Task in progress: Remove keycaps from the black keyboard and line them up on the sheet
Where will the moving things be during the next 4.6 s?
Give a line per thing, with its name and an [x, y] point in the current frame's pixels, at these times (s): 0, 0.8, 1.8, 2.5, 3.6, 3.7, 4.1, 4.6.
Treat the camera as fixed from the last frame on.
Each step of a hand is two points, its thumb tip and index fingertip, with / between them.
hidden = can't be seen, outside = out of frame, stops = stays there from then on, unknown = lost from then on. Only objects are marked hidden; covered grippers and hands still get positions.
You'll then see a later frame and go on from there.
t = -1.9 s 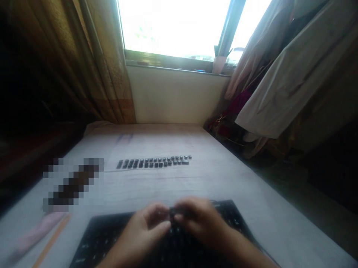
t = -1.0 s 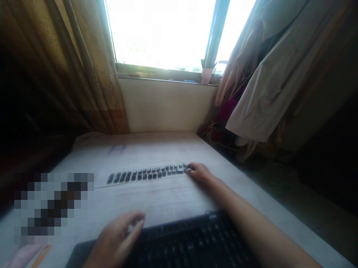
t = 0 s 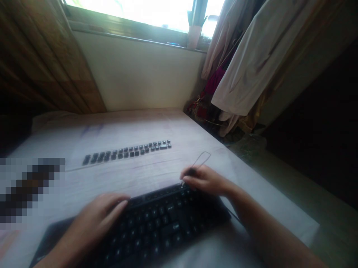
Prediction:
wire keycap puller: [191, 172] [189, 183] [188, 175] [159, 192] [168, 153] [180, 143] stops
black keyboard: [143, 227] [140, 230] [137, 234] [121, 239] [121, 239] [121, 239] [141, 214] [139, 220]
black keycap: hidden hidden [174, 189] [141, 205] [160, 156] [174, 144] stops
left hand: [127, 203]/[130, 202] [127, 204]/[129, 200] [130, 205]/[132, 199] [147, 212]/[149, 207] [132, 205]/[136, 186] [132, 210]/[135, 186] [138, 231]/[141, 195] [130, 201]/[135, 202]
right hand: [183, 179]/[182, 182] [183, 191]/[181, 196] [176, 184]/[175, 187] [146, 201]/[142, 206] [164, 160]/[160, 157] [175, 148]/[172, 146] [175, 146]/[172, 144] [174, 144]/[175, 142]

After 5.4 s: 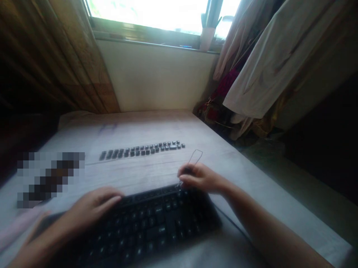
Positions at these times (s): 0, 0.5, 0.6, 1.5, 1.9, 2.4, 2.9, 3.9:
wire keycap puller: [188, 170] [187, 181] [185, 182] [191, 170] [176, 181] [161, 193] [158, 198] [191, 143]
black keycap: hidden hidden hidden [179, 185] [165, 194] [148, 201] [147, 201] [187, 146]
left hand: [121, 198]/[124, 200] [121, 198]/[124, 199] [120, 199]/[124, 199] [122, 198]/[123, 203] [141, 208]/[143, 195] [150, 208]/[150, 204] [147, 205]/[147, 203] [126, 192]/[128, 189]
right hand: [180, 178]/[181, 179] [180, 191]/[178, 192] [178, 192]/[176, 195] [183, 173]/[183, 178] [167, 189]/[164, 193] [150, 195]/[146, 200] [149, 207]/[144, 202] [186, 146]/[187, 144]

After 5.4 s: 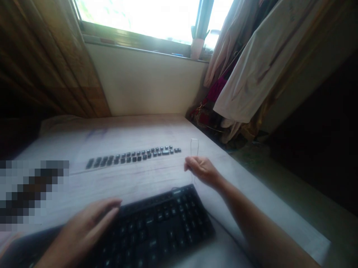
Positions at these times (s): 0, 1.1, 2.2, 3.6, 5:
wire keycap puller: [194, 161] [182, 188] [173, 184] [194, 146] [203, 157]
black keyboard: [123, 234] [119, 245] [114, 246] [114, 246] [122, 236]
black keycap: hidden hidden [158, 201] [187, 149] [184, 149]
left hand: [117, 212]/[121, 205] [119, 213]/[123, 208] [139, 218]/[141, 205] [125, 195]/[128, 188] [130, 209]/[134, 202]
right hand: [185, 159]/[186, 172] [177, 201]/[176, 204] [162, 193]/[160, 197] [187, 149]/[186, 148] [200, 143]/[192, 161]

